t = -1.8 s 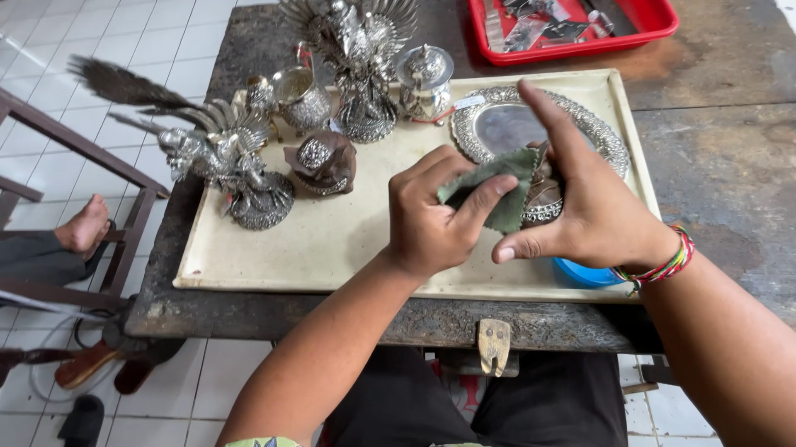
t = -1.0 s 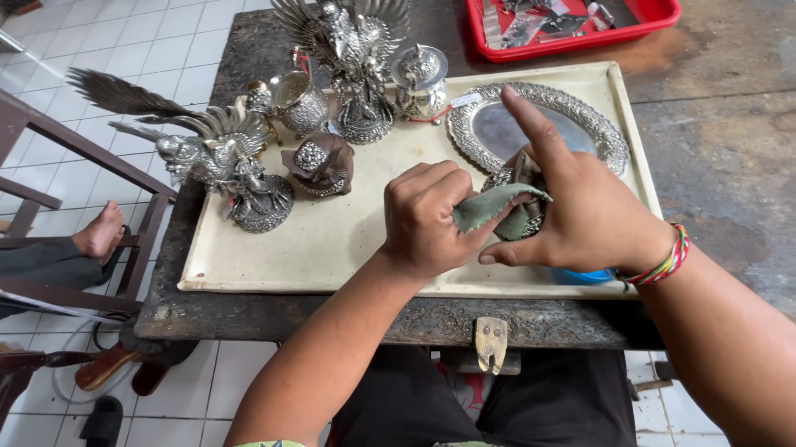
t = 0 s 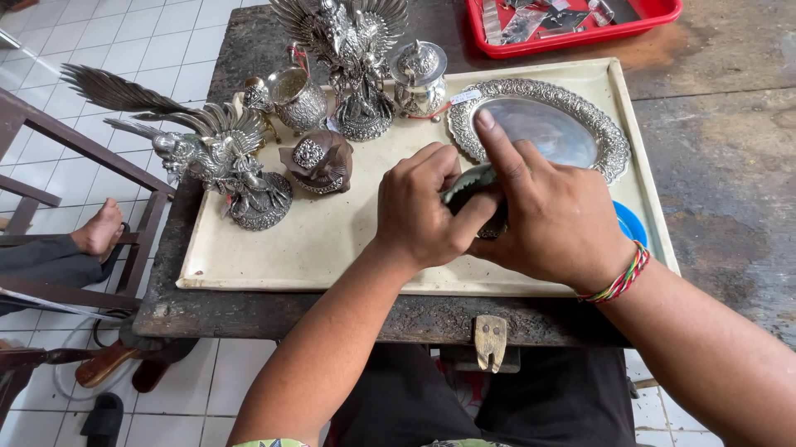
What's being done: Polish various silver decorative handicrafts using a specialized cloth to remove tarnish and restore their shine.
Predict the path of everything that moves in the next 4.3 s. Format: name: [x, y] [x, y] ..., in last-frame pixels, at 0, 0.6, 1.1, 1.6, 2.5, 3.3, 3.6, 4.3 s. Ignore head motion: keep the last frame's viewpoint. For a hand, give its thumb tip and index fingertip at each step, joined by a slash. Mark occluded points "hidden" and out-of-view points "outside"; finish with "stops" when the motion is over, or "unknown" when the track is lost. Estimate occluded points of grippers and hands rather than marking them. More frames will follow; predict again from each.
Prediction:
green polishing cloth: [473, 186] [479, 168] [485, 181] [500, 182] [490, 175] [479, 138] [495, 138] [492, 160]
brown wooden figurine with silver trim: [493, 217] [498, 206] [512, 208] [520, 204] hidden [509, 180] [511, 204] [517, 196]
left hand: [486, 192]/[443, 198] [494, 170]/[481, 183] [512, 182]/[510, 159] [514, 192]/[513, 145] [517, 192]/[505, 152] [475, 144]/[468, 142] [501, 158]/[479, 170] [492, 154]/[494, 140]
right hand: [464, 220]/[488, 116] [476, 213]/[501, 107] [514, 181]/[520, 121] [514, 197]/[542, 93] [518, 194]/[540, 95] [468, 221]/[557, 83] [491, 209]/[543, 103] [500, 207]/[560, 92]

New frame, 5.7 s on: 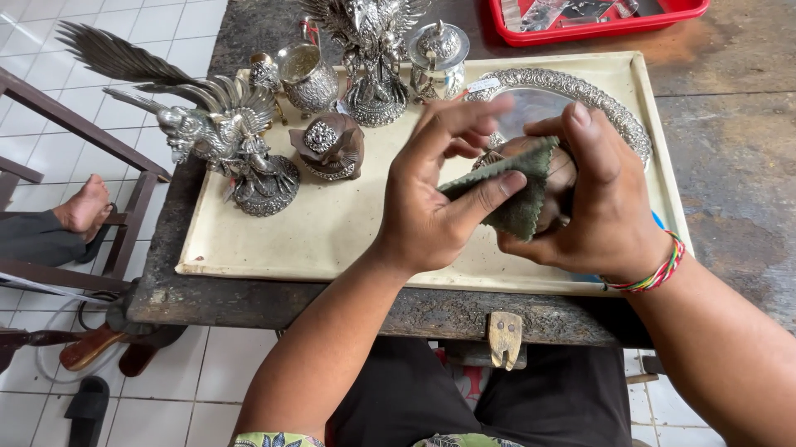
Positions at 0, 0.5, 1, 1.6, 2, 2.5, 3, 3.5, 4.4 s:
green polishing cloth: [512, 186] [503, 207] [523, 180] [543, 246] [542, 231] stops
brown wooden figurine with silver trim: [545, 181] [543, 194] [545, 197] [543, 185] [530, 180] [524, 178] [514, 187] stops
left hand: [516, 175]/[504, 106] [514, 206]/[524, 167] [520, 163]/[515, 178] [565, 263]/[548, 120] [560, 217]/[542, 144] [553, 204]/[538, 153] [549, 204]/[531, 167] [546, 206]/[543, 163] [542, 187]/[536, 177]
right hand: [500, 213]/[575, 118] [504, 221]/[547, 125] [515, 225]/[557, 107] [526, 224]/[601, 83] [512, 209]/[569, 93] [506, 232]/[554, 97] [500, 238]/[540, 103] [526, 216]/[559, 111] [500, 239]/[550, 103]

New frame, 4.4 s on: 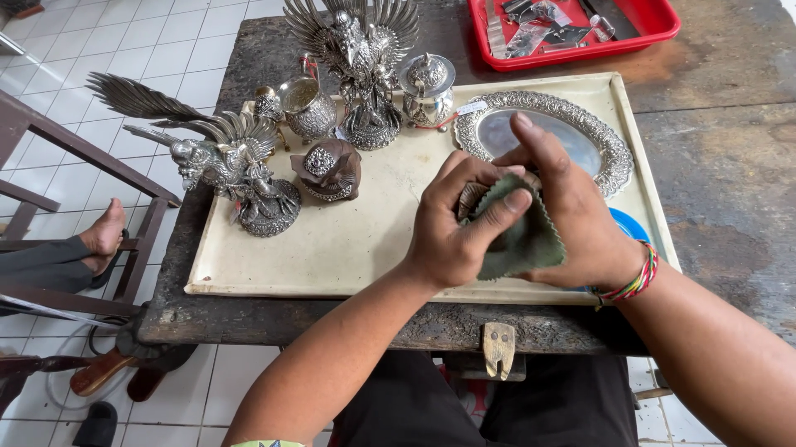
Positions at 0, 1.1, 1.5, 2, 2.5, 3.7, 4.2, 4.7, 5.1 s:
green polishing cloth: [519, 233] [511, 250] [513, 249] [512, 246] [501, 240] [506, 213] [502, 218] stops
brown wooden figurine with silver trim: [491, 199] [515, 195] [514, 198] [504, 196] [502, 193] [497, 188] [499, 191] [485, 193] [485, 194]
left hand: [518, 198]/[514, 189] [534, 235]/[523, 166] [523, 224]/[523, 175] [525, 238]/[510, 177] [512, 224]/[507, 169] [507, 183]/[497, 175] [514, 195]/[507, 175] [499, 178]/[489, 179] [501, 178]/[488, 177]
right hand: [486, 248]/[522, 122] [499, 235]/[526, 100] [512, 230]/[500, 119] [493, 233]/[498, 157] [492, 221]/[491, 160] [484, 224]/[490, 161] [502, 234]/[491, 155] [495, 236]/[494, 184] [496, 229]/[497, 183]

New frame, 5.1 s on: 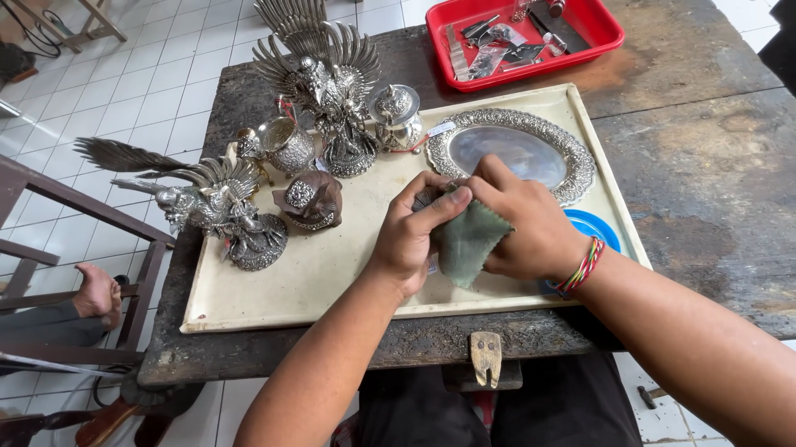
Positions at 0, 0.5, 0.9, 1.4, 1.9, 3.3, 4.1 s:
green polishing cloth: [469, 236] [474, 229] [478, 231] [478, 253] [488, 244] [487, 227] [492, 225]
brown wooden figurine with silver trim: [453, 209] [453, 211] [456, 207] [465, 204] [465, 208] [471, 196] [457, 200]
left hand: [463, 192]/[453, 192] [459, 183]/[456, 191] [462, 190]/[451, 191] [487, 206]/[472, 186] [479, 216]/[466, 191] [483, 213]/[470, 190] [476, 198]/[462, 190]
right hand: [468, 241]/[463, 197] [459, 240]/[456, 185] [469, 232]/[456, 183] [466, 219]/[455, 175] [466, 221]/[451, 175] [470, 217]/[464, 173] [468, 235]/[464, 175]

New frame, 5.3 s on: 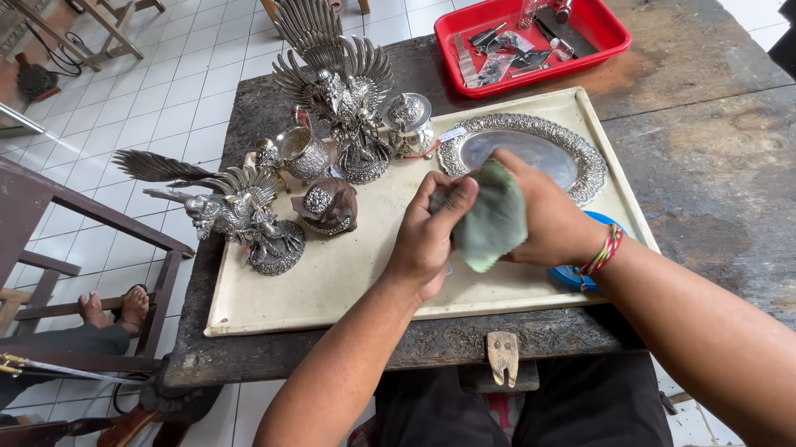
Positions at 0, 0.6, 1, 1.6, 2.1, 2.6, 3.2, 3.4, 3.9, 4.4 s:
brown wooden figurine with silver trim: [453, 204] [456, 206] [458, 201] [456, 200] [467, 208] [487, 223] [475, 200] [468, 210] [466, 202] [475, 191]
left hand: [470, 183]/[464, 192] [472, 183]/[465, 199] [472, 176]/[470, 195] [475, 186]/[463, 196] [460, 185]/[462, 189] [461, 185]/[457, 205] [502, 210]/[485, 189] [473, 182]/[466, 201] [491, 197]/[482, 186] [494, 202]/[479, 184]
right hand: [476, 242]/[465, 187] [476, 252]/[475, 202] [477, 249]/[475, 186] [478, 239]/[475, 190] [480, 245]/[484, 197] [480, 256]/[479, 205] [479, 236]/[480, 181] [478, 245]/[473, 197] [485, 231]/[482, 183] [477, 237]/[471, 170]

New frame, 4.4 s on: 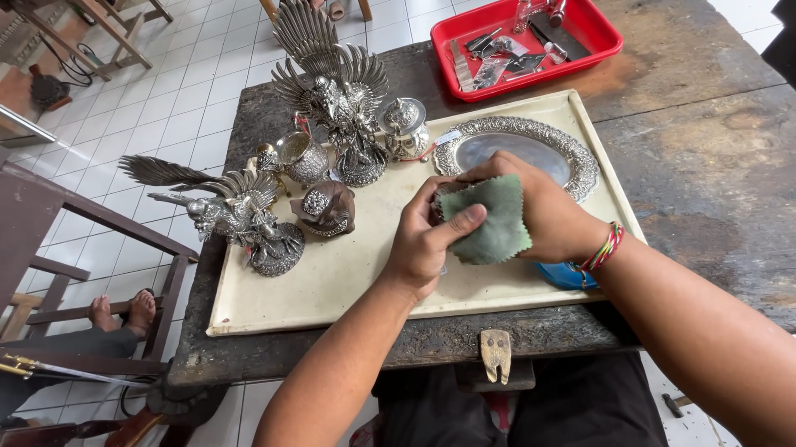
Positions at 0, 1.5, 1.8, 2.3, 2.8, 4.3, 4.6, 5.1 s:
green polishing cloth: [486, 220] [490, 219] [479, 215] [478, 215] [474, 223] [511, 192] [497, 195] [516, 194]
brown wooden figurine with silver trim: [465, 196] [465, 199] [485, 237] [490, 240] [484, 242] [519, 165] [493, 221] [521, 159]
left hand: [484, 206]/[470, 189] [486, 213]/[476, 195] [458, 187]/[456, 207] [460, 182]/[460, 206] [457, 193]/[451, 204] [528, 269]/[492, 173] [519, 256]/[481, 172] [531, 257]/[503, 177]
right hand: [468, 241]/[461, 176] [472, 253]/[471, 192] [471, 251]/[464, 202] [475, 255]/[460, 204] [471, 257]/[462, 206] [490, 202]/[506, 164] [484, 242]/[474, 173] [499, 192]/[518, 157]

